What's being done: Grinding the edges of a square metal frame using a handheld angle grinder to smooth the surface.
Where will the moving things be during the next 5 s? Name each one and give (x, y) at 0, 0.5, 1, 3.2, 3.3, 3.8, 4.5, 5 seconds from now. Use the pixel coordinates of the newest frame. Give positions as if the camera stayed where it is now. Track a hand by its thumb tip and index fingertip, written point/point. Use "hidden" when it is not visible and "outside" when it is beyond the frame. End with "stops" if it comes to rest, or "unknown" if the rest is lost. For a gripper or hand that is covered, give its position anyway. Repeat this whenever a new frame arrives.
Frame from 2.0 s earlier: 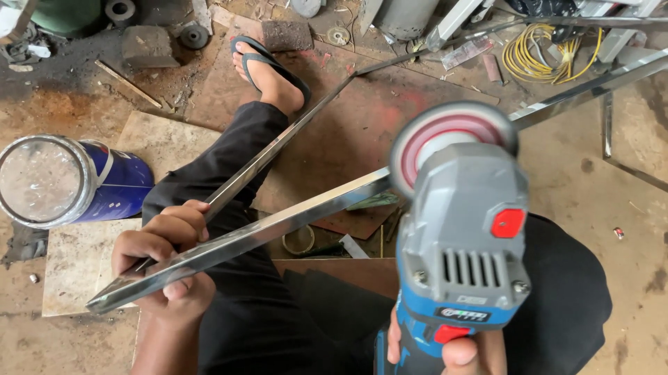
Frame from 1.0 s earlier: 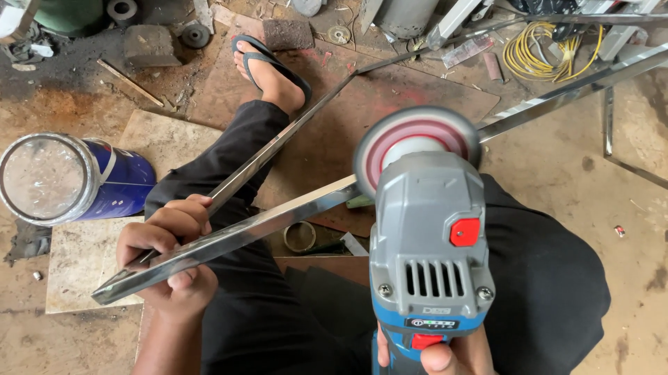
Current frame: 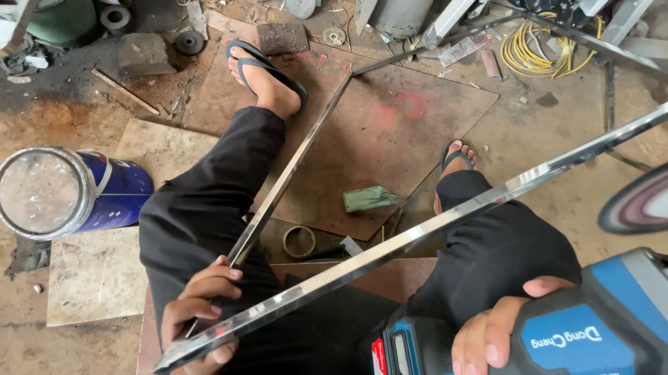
blue and grey angle grinder: (590, 312) (584, 304) (596, 294) (531, 225) (517, 205) (484, 205) (472, 210) (473, 212)
shiny metal tube frame: (428, 229) (452, 239) (448, 211) stops
green polishing compound bar: (371, 198) (371, 198) (371, 198) (386, 128) (393, 109) (408, 122) (428, 134) (430, 136)
left hand: (235, 350)/(213, 314) (222, 336)/(233, 327) (285, 175)/(286, 167) (357, 177)/(361, 133) (358, 167)/(365, 114) (372, 181)/(378, 130) (389, 196)/(393, 142) (391, 199)/(393, 147)
right hand: (562, 305)/(528, 298) (522, 276)/(497, 347) (587, 315)/(526, 264) (526, 265)/(468, 256) (567, 251)/(474, 214) (529, 231)/(442, 214) (509, 235)/(436, 232) (511, 235)/(437, 234)

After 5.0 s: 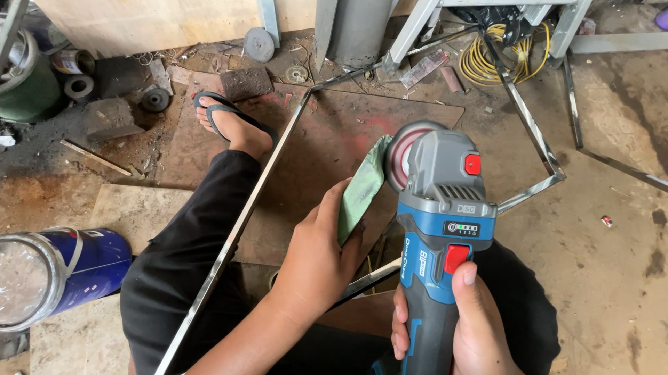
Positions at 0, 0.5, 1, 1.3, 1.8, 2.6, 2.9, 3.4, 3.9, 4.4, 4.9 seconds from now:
blue and grey angle grinder: (438, 240) (438, 239) (443, 242) (448, 243) (440, 245) (491, 246) (492, 247) (487, 249) (478, 244) (474, 242) (490, 243)
green polishing compound bar: (363, 187) (366, 185) (362, 186) (364, 189) (368, 192) (319, 194) (311, 227) (304, 229) (293, 228) stops
left hand: (358, 235)/(351, 183) (355, 239)/(348, 177) (353, 232)/(347, 182) (355, 233)/(349, 183) (363, 235)/(354, 184) (317, 210)/(307, 202) (309, 238)/(294, 233) (278, 228)/(277, 230) (194, 211)/(191, 187) (119, 273)/(123, 289) (108, 351)/(107, 334)
right hand: (476, 262)/(409, 265) (468, 260)/(410, 265) (476, 266)/(417, 256) (481, 269)/(418, 256) (470, 270)/(410, 268) (537, 293)/(442, 252) (542, 306)/(438, 260) (535, 310)/(436, 261) (522, 300)/(463, 247) (518, 291)/(427, 253) (508, 303)/(439, 249)

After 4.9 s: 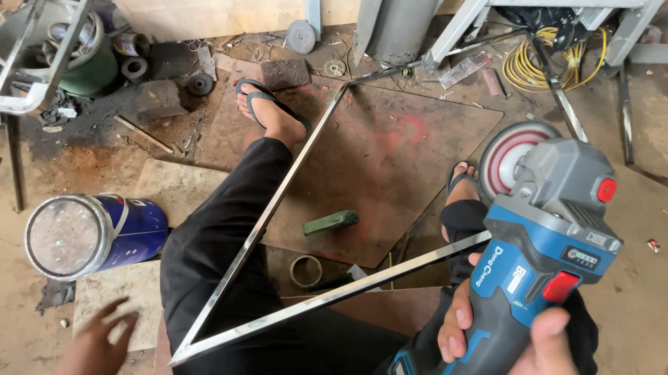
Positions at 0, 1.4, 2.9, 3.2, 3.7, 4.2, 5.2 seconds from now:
blue and grey angle grinder: (532, 250) (570, 280) (486, 271) (479, 271) (473, 272) (465, 271) (458, 276)
shiny metal tube frame: (402, 270) (418, 187) (400, 189) (397, 192) (394, 194) (390, 190) (385, 198)
left hand: (136, 323)/(136, 308) (216, 301)/(221, 261) (211, 284)/(226, 239) (211, 287)/(228, 241) (215, 286)/(231, 242) (209, 285)/(228, 239) (216, 286)/(234, 241)
right hand: (550, 310)/(476, 252) (485, 337)/(485, 310) (426, 351)/(430, 284) (422, 351)/(426, 282) (417, 352)/(419, 289) (411, 351)/(412, 297) (405, 355)/(408, 297)

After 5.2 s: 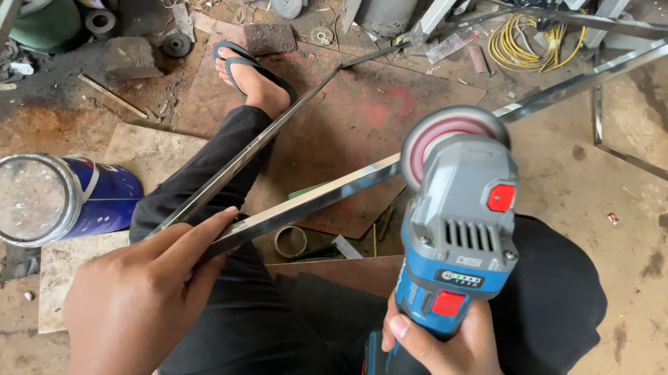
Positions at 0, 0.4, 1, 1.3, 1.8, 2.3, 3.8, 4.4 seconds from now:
blue and grey angle grinder: (455, 248) (452, 251) (439, 253) (439, 253) (433, 251) (429, 250) (420, 242) (411, 248)
shiny metal tube frame: (386, 167) (382, 166) (373, 158) (370, 159) (365, 168) (363, 172) (352, 178) (345, 176)
left hand: (204, 255)/(224, 210) (202, 251)/(221, 206) (198, 241)/(218, 197) (202, 239)/(221, 195) (208, 244)/(226, 201) (211, 245)/(228, 201) (224, 238)/(238, 196) (223, 235)/(235, 193)
right hand: (400, 324)/(404, 268) (396, 327)/(403, 265) (388, 328)/(395, 271) (387, 330)/(393, 271) (383, 327)/(392, 260) (380, 326)/(388, 260) (377, 321)/(378, 264) (371, 324)/(374, 259)

